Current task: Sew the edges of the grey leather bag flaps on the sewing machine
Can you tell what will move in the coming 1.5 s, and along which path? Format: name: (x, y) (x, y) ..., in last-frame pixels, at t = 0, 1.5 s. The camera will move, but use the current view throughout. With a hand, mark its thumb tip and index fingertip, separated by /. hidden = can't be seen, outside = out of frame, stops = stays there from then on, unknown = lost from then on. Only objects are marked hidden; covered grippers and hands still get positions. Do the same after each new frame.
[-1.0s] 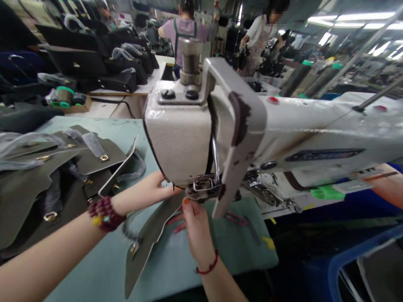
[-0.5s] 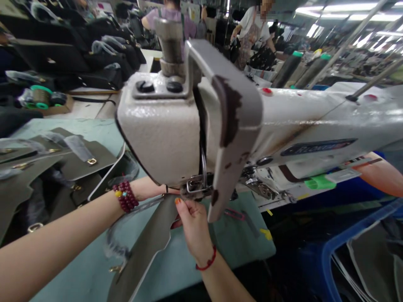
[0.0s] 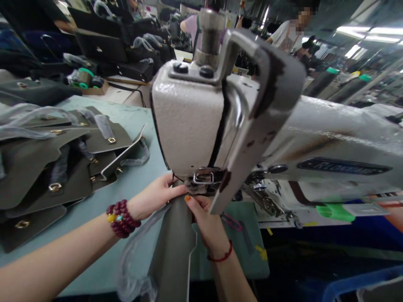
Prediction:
left hand: (193, 189)/(194, 182) (185, 206)/(189, 202)
right hand: (187, 197)/(185, 210) (190, 216)/(184, 233)

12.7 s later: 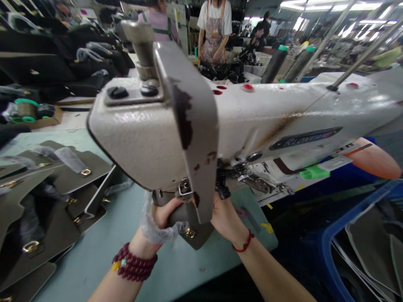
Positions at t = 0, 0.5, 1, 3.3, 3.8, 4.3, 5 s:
grey leather bag flap with wrapped handle: (186, 214) (180, 211) (167, 207) (158, 199) (155, 195) (147, 222) (155, 218)
right hand: (195, 199)/(193, 211) (189, 204)/(190, 210) (185, 209)/(186, 220) (191, 201)/(187, 217) (189, 211)/(187, 228) (198, 215)/(204, 231) (183, 203)/(190, 223)

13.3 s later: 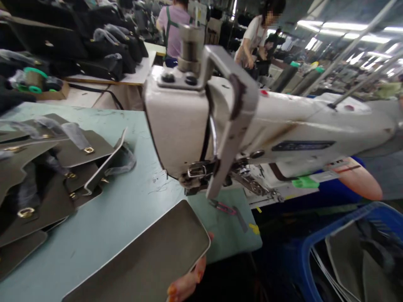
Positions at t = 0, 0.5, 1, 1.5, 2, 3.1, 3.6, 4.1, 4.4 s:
grey leather bag flap with wrapped handle: (145, 262) (143, 278) (155, 264) (148, 192) stops
grey leather bag flap with wrapped handle: (106, 164) (106, 164) (106, 164) (105, 161) (12, 269) outside outside (147, 256) (127, 227)
left hand: (193, 226)/(210, 252) (197, 231)/(209, 268) (153, 233)/(147, 207) (94, 184)/(89, 175) unknown

